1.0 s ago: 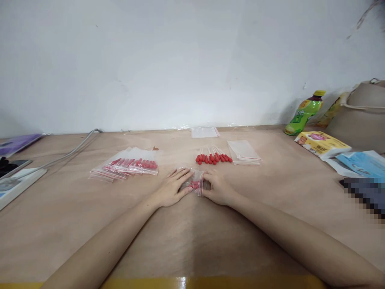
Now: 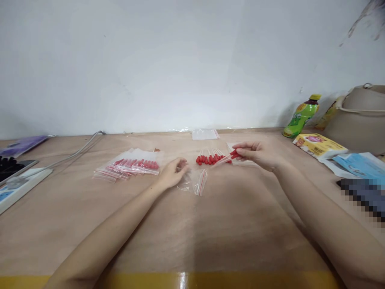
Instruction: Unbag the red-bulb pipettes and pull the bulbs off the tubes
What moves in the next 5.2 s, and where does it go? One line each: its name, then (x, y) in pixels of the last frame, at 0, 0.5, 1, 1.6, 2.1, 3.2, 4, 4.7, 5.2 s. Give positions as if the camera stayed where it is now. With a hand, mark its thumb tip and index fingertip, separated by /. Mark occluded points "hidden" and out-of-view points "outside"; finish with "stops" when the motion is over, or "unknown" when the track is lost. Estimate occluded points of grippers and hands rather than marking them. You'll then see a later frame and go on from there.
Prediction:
clear zip bag: (191, 182) (191, 182) (191, 182) (191, 182) (196, 187) (244, 152) stops
clear zip bag: (145, 161) (145, 161) (145, 161) (145, 161) (145, 161) (147, 159) (191, 181) stops
bunch of red-bulb pipettes: (229, 157) (202, 156) (198, 158) (196, 157) (196, 157) hidden hidden hidden hidden
left hand: (188, 166)/(188, 162) (197, 163)/(196, 157) (195, 162)/(197, 160) (189, 171)/(193, 167) (191, 192)/(195, 174) (155, 166)/(158, 164) (200, 199)/(199, 181) (193, 194)/(197, 197) (194, 196)/(198, 197)
right hand: (236, 151)/(233, 148) (209, 155)/(202, 150) (204, 163)/(201, 155) (208, 191)/(198, 179) (204, 182)/(210, 178) (260, 149)/(264, 150) (209, 199)/(206, 183) (208, 195)/(203, 195) (207, 194)/(203, 197)

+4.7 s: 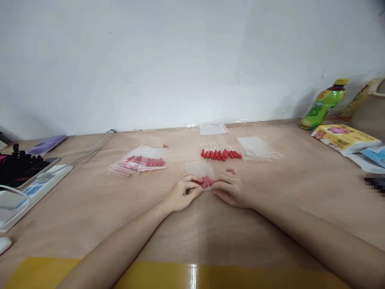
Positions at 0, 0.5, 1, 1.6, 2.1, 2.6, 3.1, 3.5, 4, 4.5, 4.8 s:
clear zip bag: (201, 174) (201, 175) (201, 174) (200, 174) (205, 203) (203, 186) stops
bunch of red-bulb pipettes: (208, 180) (208, 180) (208, 179) (203, 180) (206, 195) (204, 181) (204, 183) (204, 182) (208, 180) (212, 180) (218, 174)
bunch of red-bulb pipettes: hidden hidden hidden hidden (209, 210) (205, 193) (205, 191) stops
left hand: (203, 189)/(207, 192) (204, 191)/(208, 192) (203, 189)/(206, 190) (200, 188)/(202, 191) (201, 203)/(208, 183) (198, 195)/(204, 176) stops
right hand: (218, 190)/(213, 191) (218, 190)/(213, 192) (214, 189)/(210, 192) (207, 193)/(204, 197) (223, 188)/(221, 189) (216, 183)/(216, 185) (210, 182)/(208, 178) (208, 185)/(206, 183) (211, 186)/(205, 180) (219, 190)/(210, 183) (223, 180)/(216, 173)

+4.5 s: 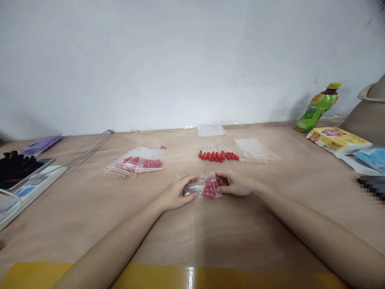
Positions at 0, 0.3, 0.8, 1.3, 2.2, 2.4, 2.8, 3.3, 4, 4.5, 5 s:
clear zip bag: (202, 185) (201, 185) (202, 186) (199, 186) (199, 186) (197, 187) (193, 185) (198, 187) (199, 186) (199, 186) (196, 192)
bunch of red-bulb pipettes: (209, 181) (215, 176) (229, 165) (203, 145) (196, 155) stops
bunch of red-bulb pipettes: (204, 193) (204, 191) (205, 191) (204, 189) (204, 189) (203, 189) (200, 190) (202, 193) (203, 187) (217, 181) (237, 144)
left hand: (196, 194)/(200, 177) (196, 194)/(200, 177) (196, 195)/(200, 178) (182, 148)/(188, 148) (180, 143)/(190, 145) (181, 153)/(186, 151) (203, 194)/(207, 177) (204, 199)/(208, 169) (204, 198)/(209, 171) (203, 199)/(207, 174) (195, 176)/(197, 163)
right hand: (216, 191)/(208, 185) (220, 181)/(213, 174) (233, 159)/(231, 158) (205, 144)/(201, 139) (221, 172)/(220, 174) (218, 179)/(216, 181) (215, 184)/(209, 183) (211, 198)/(209, 191) (211, 190)/(204, 184) (223, 184)/(220, 181) (243, 141)/(240, 137)

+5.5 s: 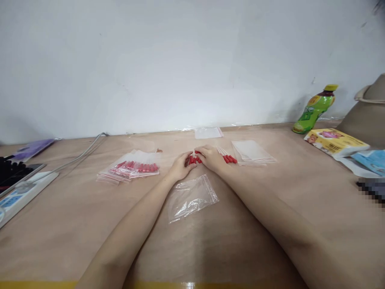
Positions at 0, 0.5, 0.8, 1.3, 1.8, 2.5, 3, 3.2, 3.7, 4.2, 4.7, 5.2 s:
clear zip bag: (194, 198) (194, 198) (194, 198) (194, 198) (226, 152) (248, 150) (252, 151) stops
clear zip bag: (146, 163) (146, 163) (146, 163) (146, 163) (146, 163) (148, 163) (176, 182) stops
left hand: (197, 165)/(194, 152) (196, 166)/(192, 152) (195, 169)/(196, 158) (202, 197)/(203, 173) (177, 169)/(176, 157) (144, 173)/(150, 170) (191, 191)/(185, 195) (200, 195)/(196, 196) (202, 198)/(198, 195) (199, 194)/(199, 194) stops
right hand: (198, 153)/(194, 152) (207, 164)/(205, 163) (209, 181)/(216, 183) (205, 188)/(209, 179) (242, 145)/(240, 143) (249, 156)/(241, 153) (213, 186)/(208, 187) (210, 189)/(204, 190) (209, 187)/(207, 190) (208, 188)/(207, 190) (205, 185)/(204, 186) (210, 185)/(206, 187)

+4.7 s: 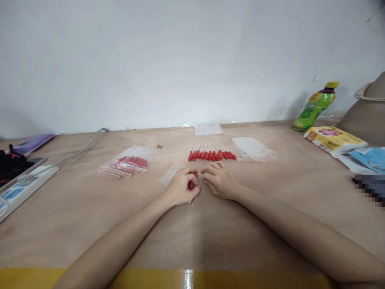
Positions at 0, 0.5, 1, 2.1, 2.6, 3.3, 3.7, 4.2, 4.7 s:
clear zip bag: (179, 179) (178, 178) (178, 177) (182, 177) (187, 182) (188, 183) (189, 182) stops
left hand: (198, 188)/(198, 189) (196, 189)/(197, 188) (196, 187)/(197, 189) (192, 176)/(192, 179) (191, 189)/(197, 174) (192, 190)/(190, 171) stops
right hand: (204, 180)/(203, 181) (209, 180)/(205, 181) (207, 184)/(202, 185) (204, 185)/(198, 188) (204, 179)/(202, 178) (199, 185)/(199, 182) (197, 185)/(196, 178) (195, 182)/(194, 177) (200, 178)/(196, 176)

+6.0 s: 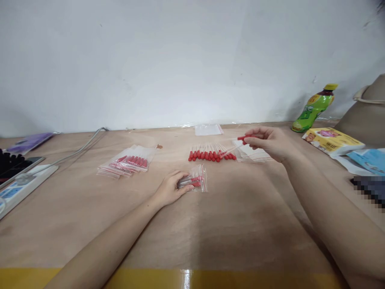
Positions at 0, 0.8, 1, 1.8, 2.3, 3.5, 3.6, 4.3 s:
bunch of red-bulb pipettes: (237, 144) (223, 151) (226, 149) (228, 151) (228, 152) (228, 152) (228, 152) hidden
bunch of red-bulb pipettes: (192, 182) (193, 182) (193, 182) (193, 182) (195, 184) (203, 185) (206, 184) (217, 153)
left hand: (193, 186)/(191, 176) (193, 186)/(191, 177) (193, 186)/(191, 177) (193, 187)/(191, 177) (194, 189)/(194, 176) (195, 195)/(198, 174) (195, 194)/(198, 174) (191, 177)/(193, 167)
right hand: (243, 139)/(245, 136) (226, 154)/(222, 152) (228, 152)/(226, 150) (228, 152)/(228, 152) (215, 170)/(215, 170) (206, 191)/(207, 186) (209, 188)/(209, 185) (221, 155)/(222, 151)

